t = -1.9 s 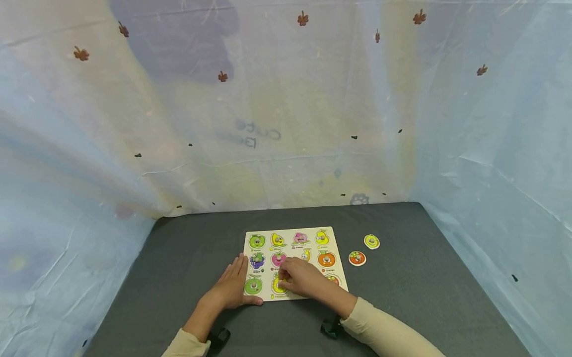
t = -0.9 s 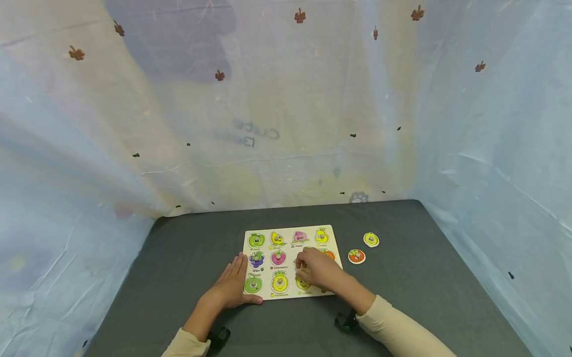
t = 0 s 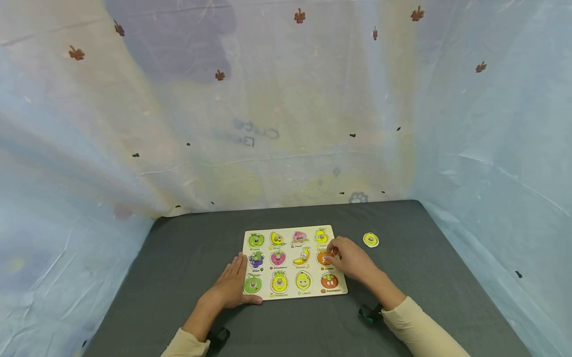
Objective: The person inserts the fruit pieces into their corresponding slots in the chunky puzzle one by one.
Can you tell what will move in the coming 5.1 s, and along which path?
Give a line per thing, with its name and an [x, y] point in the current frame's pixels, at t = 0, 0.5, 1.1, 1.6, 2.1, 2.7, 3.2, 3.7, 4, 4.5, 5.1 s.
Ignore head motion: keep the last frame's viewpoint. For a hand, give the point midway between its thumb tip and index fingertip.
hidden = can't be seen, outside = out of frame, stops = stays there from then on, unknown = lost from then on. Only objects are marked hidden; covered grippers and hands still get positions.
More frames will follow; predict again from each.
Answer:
yellow lemon puzzle piece: [371, 239] [371, 239] [371, 239] [370, 239] [370, 240] [370, 239] [369, 239] [360, 237] [353, 237] [341, 243] [328, 253]
right hand: [324, 260] [342, 252] [360, 241] [369, 241] [370, 241] [369, 242] [368, 241] [358, 238] [351, 239] [338, 246] [326, 255]

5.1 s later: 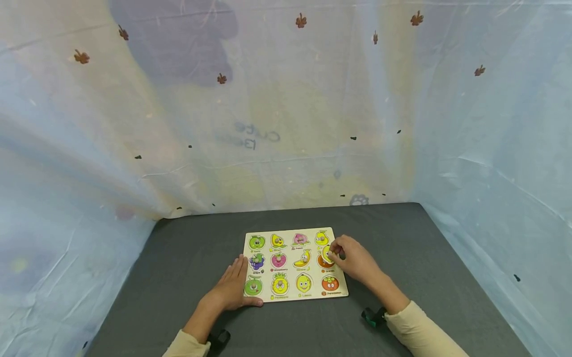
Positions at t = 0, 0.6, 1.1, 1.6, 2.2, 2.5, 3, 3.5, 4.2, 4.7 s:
yellow lemon puzzle piece: [329, 255] [317, 265] [309, 276] [305, 282] stops
right hand: [326, 257] [315, 269] [306, 278] [302, 283] [302, 284] [302, 284] [303, 285] [310, 285] [325, 276] [339, 266]

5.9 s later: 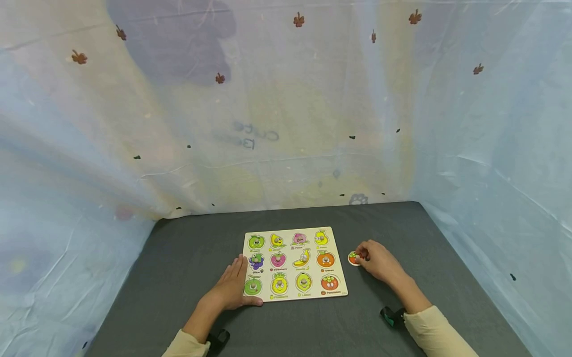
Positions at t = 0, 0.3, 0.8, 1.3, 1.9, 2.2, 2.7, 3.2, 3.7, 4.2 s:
red-orange persimmon puzzle piece: [356, 258] [356, 259] [354, 259] [346, 263] [337, 274] [334, 278] [330, 282] stops
right hand: [353, 260] [353, 260] [351, 261] [344, 265] [336, 276] [333, 279] [329, 284] stops

